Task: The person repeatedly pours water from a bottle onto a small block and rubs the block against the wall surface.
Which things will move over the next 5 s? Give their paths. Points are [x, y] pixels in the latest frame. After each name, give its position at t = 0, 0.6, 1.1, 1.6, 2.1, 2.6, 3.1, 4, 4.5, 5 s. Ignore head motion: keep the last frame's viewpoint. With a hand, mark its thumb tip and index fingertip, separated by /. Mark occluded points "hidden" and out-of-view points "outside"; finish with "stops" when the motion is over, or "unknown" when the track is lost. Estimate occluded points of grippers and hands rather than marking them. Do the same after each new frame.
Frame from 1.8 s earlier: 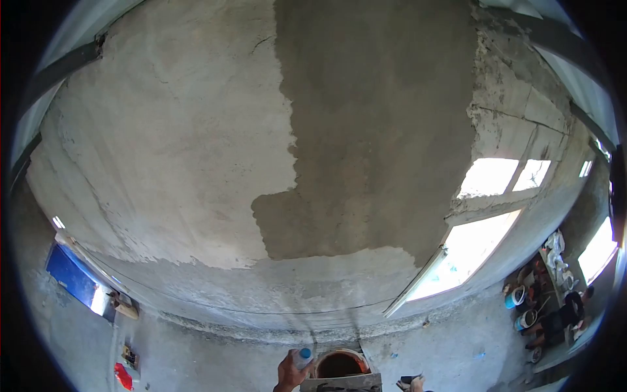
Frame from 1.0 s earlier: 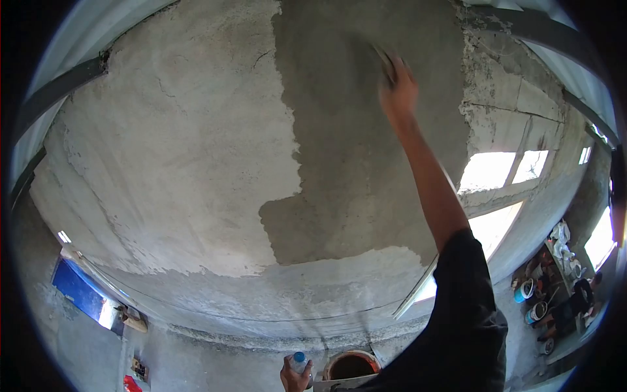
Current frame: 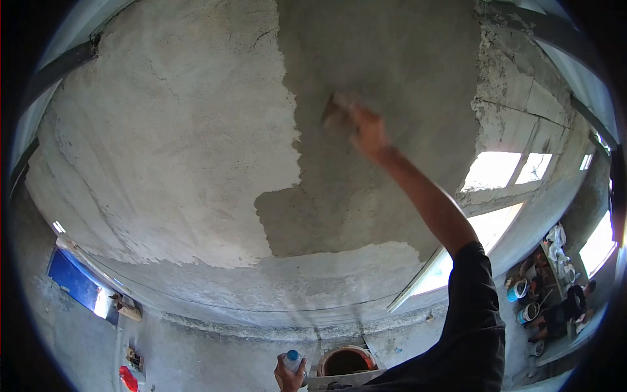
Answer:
clear plastic water bottle with blue cap: [292, 363] [293, 366] [290, 367] [289, 366] [327, 356] [348, 349] [345, 360] [341, 359] [348, 364] [354, 366]
small gray-brown sponge block: [337, 112] [333, 182] [340, 135] [353, 208] [376, 357] [397, 327] [368, 341] [373, 348] [377, 342] [376, 341]
left hand: [305, 360]/[289, 354] [307, 363]/[290, 359] [303, 363]/[286, 359] [302, 363]/[286, 358] [337, 360]/[323, 345] [362, 350]/[347, 335] [353, 361]/[355, 347] [350, 365]/[354, 345] [355, 377]/[365, 353] [362, 377]/[369, 354]
right hand: [353, 117]/[345, 95] [345, 180]/[328, 165] [354, 139]/[334, 119] [363, 213]/[354, 198] [372, 358]/[373, 354] [394, 329]/[396, 320] [374, 341]/[373, 327] [373, 344]/[374, 342] [371, 345]/[373, 338] [368, 343]/[371, 338]

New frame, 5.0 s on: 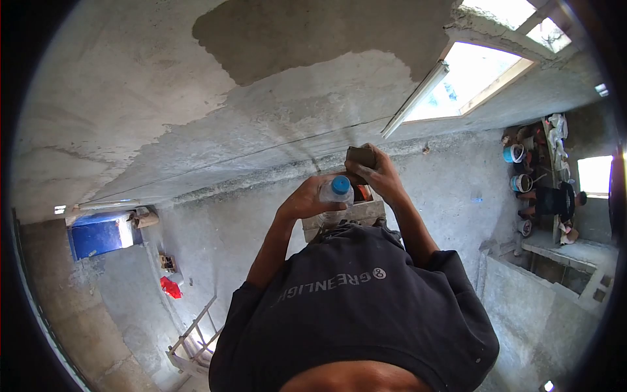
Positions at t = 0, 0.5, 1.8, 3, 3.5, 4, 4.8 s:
clear plastic water bottle with blue cap: [335, 197] [326, 200] [325, 197] [334, 160] [389, 153] [308, 167] [270, 215]
small gray-brown sponge block: [360, 163] [358, 168] [352, 160] [395, 166] [433, 182] [451, 214] hidden
left hand: [346, 211]/[352, 180] [335, 205]/[343, 180] [336, 205]/[342, 172] [371, 155]/[373, 152] [393, 167]/[395, 142] [329, 167]/[313, 152] [283, 208]/[266, 206]
right hand: [350, 166]/[354, 159] [359, 160]/[355, 157] [362, 157]/[353, 156] [398, 162]/[390, 157] [437, 183]/[431, 174] [447, 210]/[450, 208] unknown

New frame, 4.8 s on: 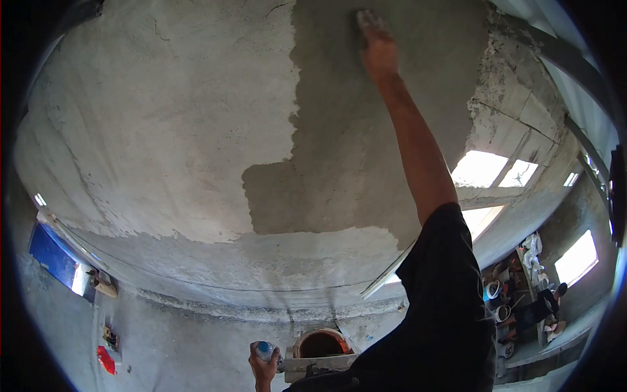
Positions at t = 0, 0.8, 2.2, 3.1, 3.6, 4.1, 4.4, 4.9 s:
small gray-brown sponge block: [365, 27] [315, 114] [350, 64] [361, 24] [357, 22] [357, 27] [313, 117] [297, 122]
right hand: [364, 44]/[358, 22] [334, 114]/[308, 104] [353, 82]/[341, 60] [356, 40]/[350, 15] [346, 44]/[338, 19] [350, 45]/[344, 19] [324, 124]/[308, 108] [314, 128]/[294, 112]

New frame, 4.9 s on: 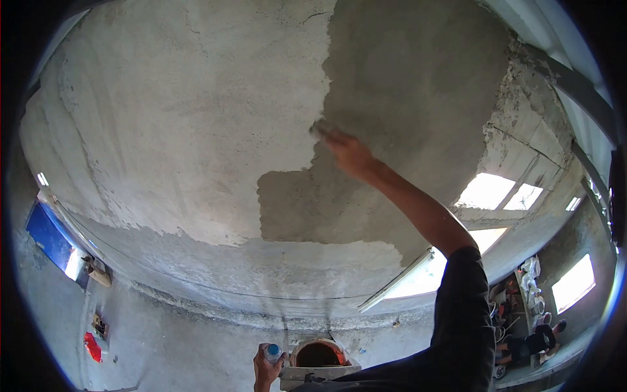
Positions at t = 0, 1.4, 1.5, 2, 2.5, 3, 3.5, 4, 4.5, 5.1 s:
clear plastic water bottle with blue cap: [272, 355] [348, 315] [353, 313] [343, 315] [428, 310] [347, 250] [308, 312] [285, 331] [250, 333] [189, 329]
small gray-brown sponge block: [322, 132] [375, 316] [380, 313] [387, 326] [425, 355] [406, 362] [398, 368] [394, 364] [389, 362] [388, 358]
left hand: [286, 355]/[271, 348] [357, 323]/[349, 303] [357, 325]/[353, 304] [367, 323]/[380, 309] [436, 301]/[436, 274] [346, 228]/[345, 214] [308, 286]/[316, 288] [269, 310]/[246, 294] [239, 323]/[221, 314] [182, 330]/[147, 321]
right hand: [339, 140]/[321, 122] [383, 311]/[374, 309] [386, 309]/[376, 307] [392, 321]/[385, 318] [432, 354]/[427, 348] [413, 361]/[409, 357] [403, 367]/[399, 363] [397, 360]/[391, 356] [394, 359]/[390, 356] [389, 354]/[392, 356]

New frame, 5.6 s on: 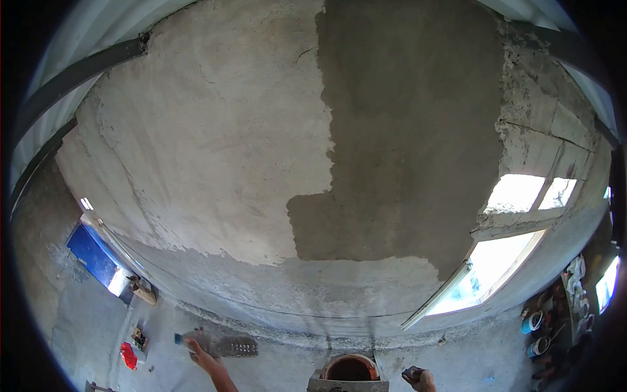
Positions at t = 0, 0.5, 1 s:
clear plastic water bottle with blue cap: [219, 345] [224, 376] [259, 376]
small gray-brown sponge block: [412, 374] [418, 374] [343, 355]
left hand: [188, 339]/[186, 336] [204, 370]/[196, 374] [268, 365]/[258, 357]
right hand: [414, 372]/[415, 374] [420, 368]/[419, 369] [342, 350]/[338, 348]

